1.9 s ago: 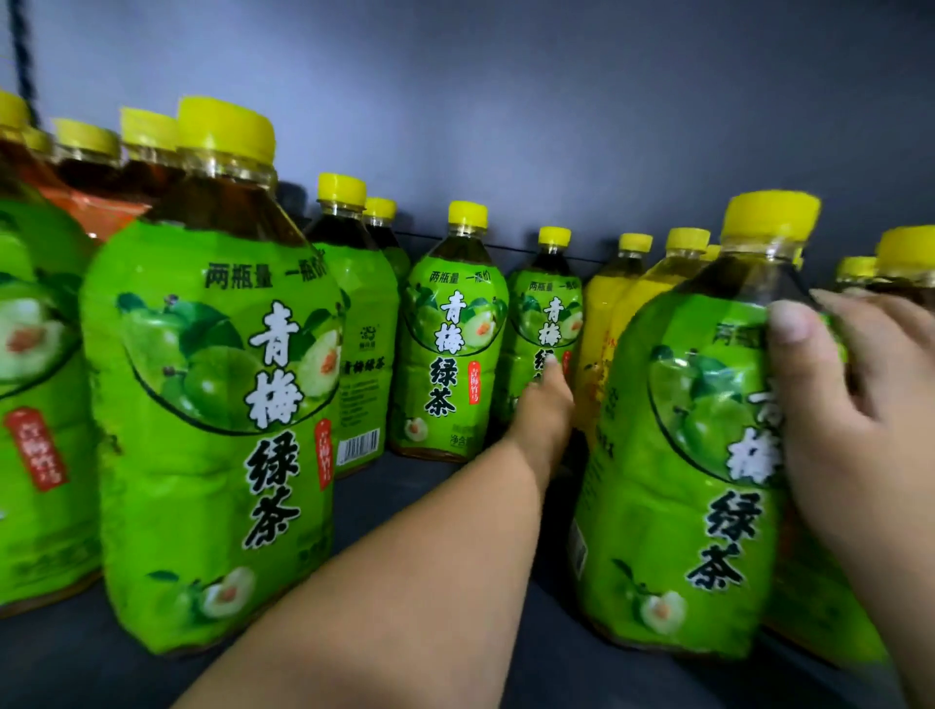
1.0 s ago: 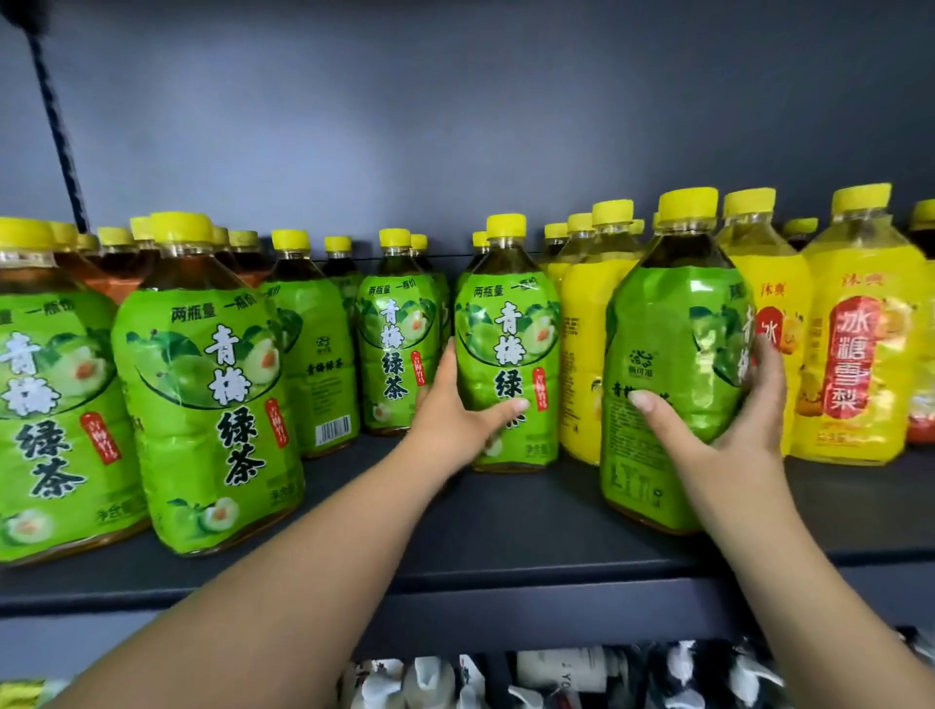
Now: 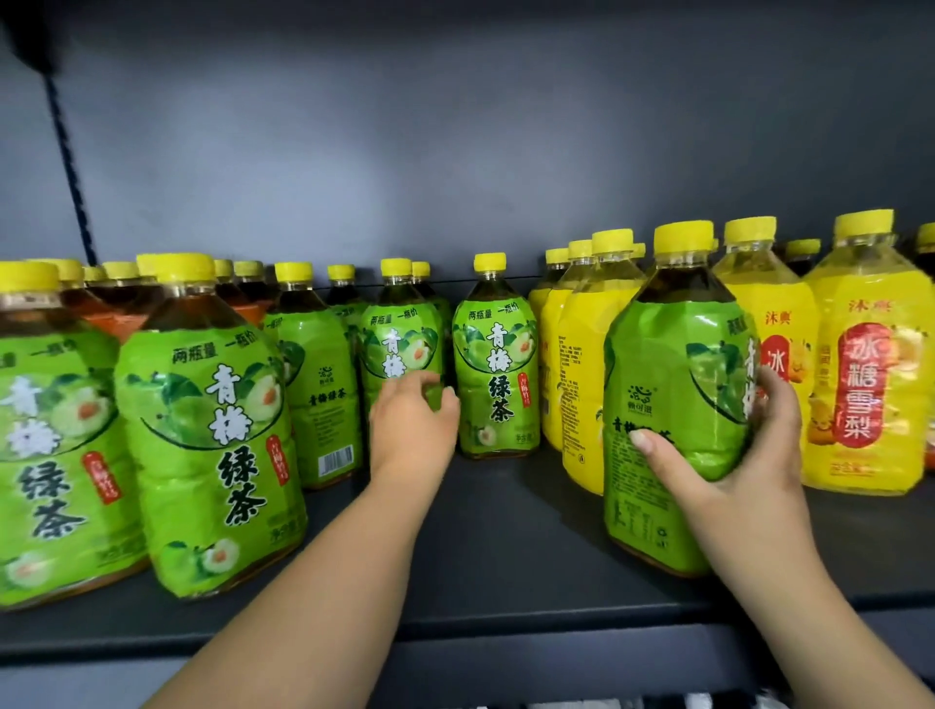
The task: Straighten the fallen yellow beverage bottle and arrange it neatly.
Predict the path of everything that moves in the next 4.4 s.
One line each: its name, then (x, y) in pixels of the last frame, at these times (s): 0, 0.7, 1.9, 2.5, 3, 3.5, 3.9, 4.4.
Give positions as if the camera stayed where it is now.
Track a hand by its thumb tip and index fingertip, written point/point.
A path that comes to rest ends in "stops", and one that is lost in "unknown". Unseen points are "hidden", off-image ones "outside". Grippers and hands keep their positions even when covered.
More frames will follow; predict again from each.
green plum tea bottle: (212, 439) (212, 439) (142, 439) (139, 441) (140, 440) (129, 440) (145, 431) (208, 424)
green plum tea bottle: (678, 412) (575, 437) (575, 437) (575, 437) (575, 437) (575, 437) (575, 437) (627, 406)
left hand: (442, 382)/(429, 371) (406, 371)/(372, 349) (216, 492)/(41, 416) (218, 489)/(48, 416) (224, 483)/(53, 409) (232, 481)/(65, 412) (246, 468)/(80, 413) (254, 437)/(152, 385)
right hand: (636, 444)/(742, 348) (550, 426)/(667, 337) (300, 380)/(361, 337) (316, 393)/(340, 430) (311, 428)/(315, 426) (293, 451)/(311, 434) (511, 434)/(525, 415) (578, 445)/(711, 406)

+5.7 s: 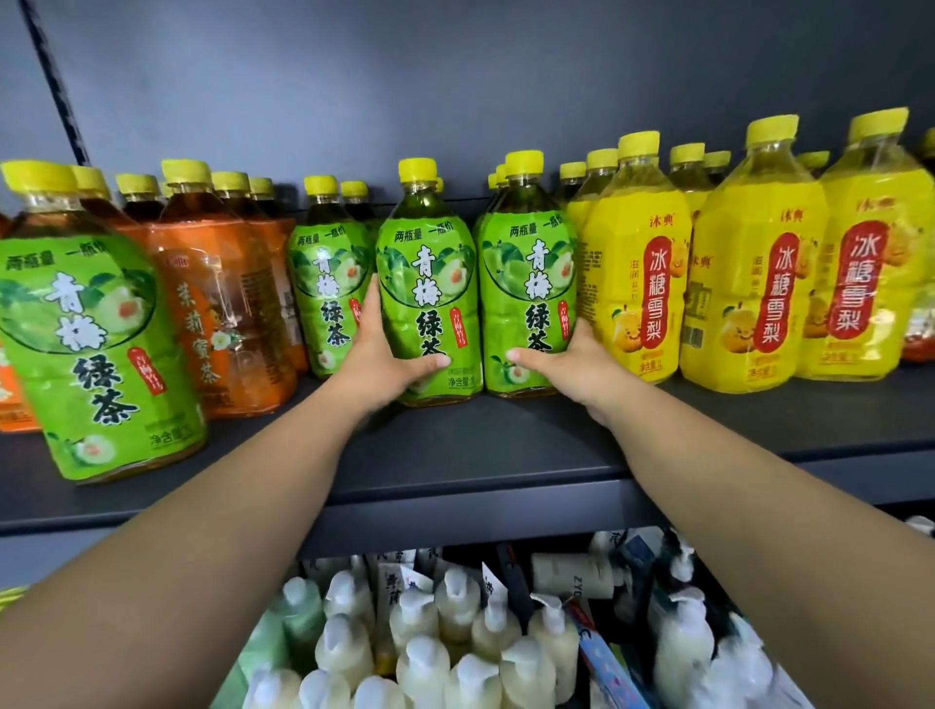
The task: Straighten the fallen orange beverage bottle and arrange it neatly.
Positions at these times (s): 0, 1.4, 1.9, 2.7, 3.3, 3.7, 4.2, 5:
green plum tea bottle: (88, 336) (103, 339) (309, 314) (331, 297) (326, 295) (331, 302) stops
yellow pear drink bottle: (634, 275) (634, 275) (634, 275) (634, 275) (634, 275) (634, 275) (634, 275) (611, 293)
yellow pear drink bottle: (754, 273) (754, 273) (754, 273) (754, 273) (754, 273) (754, 273) (754, 273) (735, 289)
left hand: (451, 359)/(375, 271) (147, 401)/(104, 361) (325, 368)/(278, 339) (352, 360)/(302, 391) (388, 397)/(330, 301) (377, 359)/(324, 282) (764, 311)/(730, 360) (654, 158)/(602, 167)
right hand: (499, 348)/(557, 314) (327, 569)/(379, 433) (406, 544)/(430, 423) (402, 534)/(431, 417) (392, 555)/(426, 410) (446, 468)/(457, 431) (848, 343)/(850, 366) (717, 136)/(727, 140)

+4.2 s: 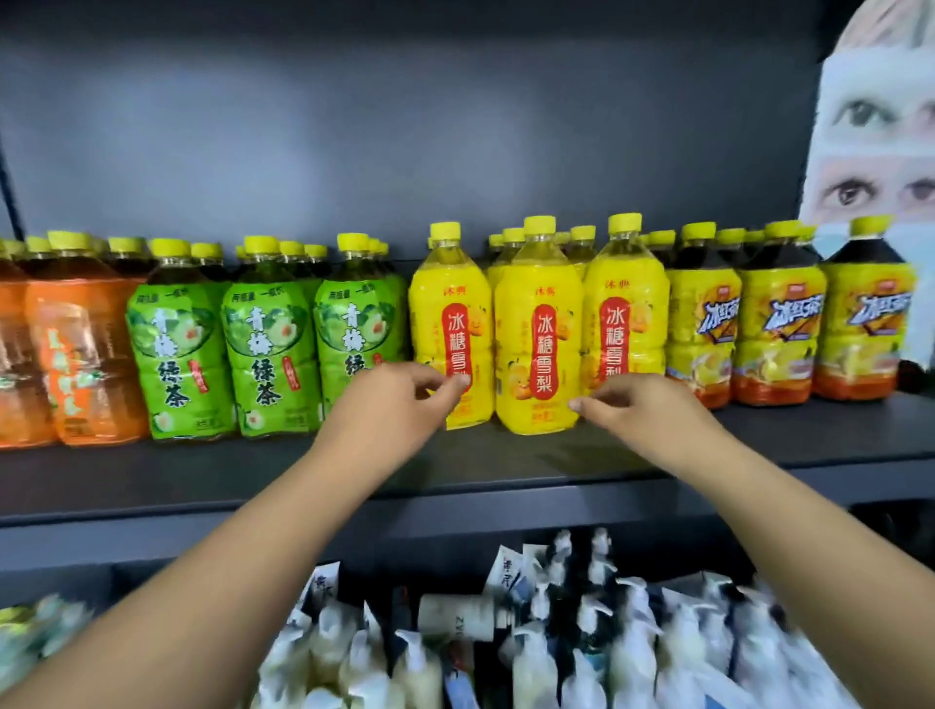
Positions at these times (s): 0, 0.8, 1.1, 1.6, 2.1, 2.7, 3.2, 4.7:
yellow pear drink bottle: (538, 336) (535, 349) (530, 336) (533, 332) (531, 339) (532, 337) (543, 332) (605, 322)
iced black tea bottle with yellow-orange label: (863, 319) (863, 319) (863, 319) (863, 319) (863, 319) (863, 319) (863, 319) (842, 319)
left hand: (468, 369)/(455, 406) (463, 243)/(436, 246) (464, 233)/(442, 248) (466, 238)/(434, 213) (572, 256)/(542, 199) (563, 282)/(542, 259) (582, 269)/(556, 239) (734, 290)/(690, 255)
right hand: (562, 395)/(580, 415) (504, 229)/(532, 229) (507, 223)/(539, 228) (583, 207)/(607, 164) (584, 237)/(594, 252) (580, 226)/(596, 233) (653, 218)/(668, 190) (849, 276)/(868, 272)

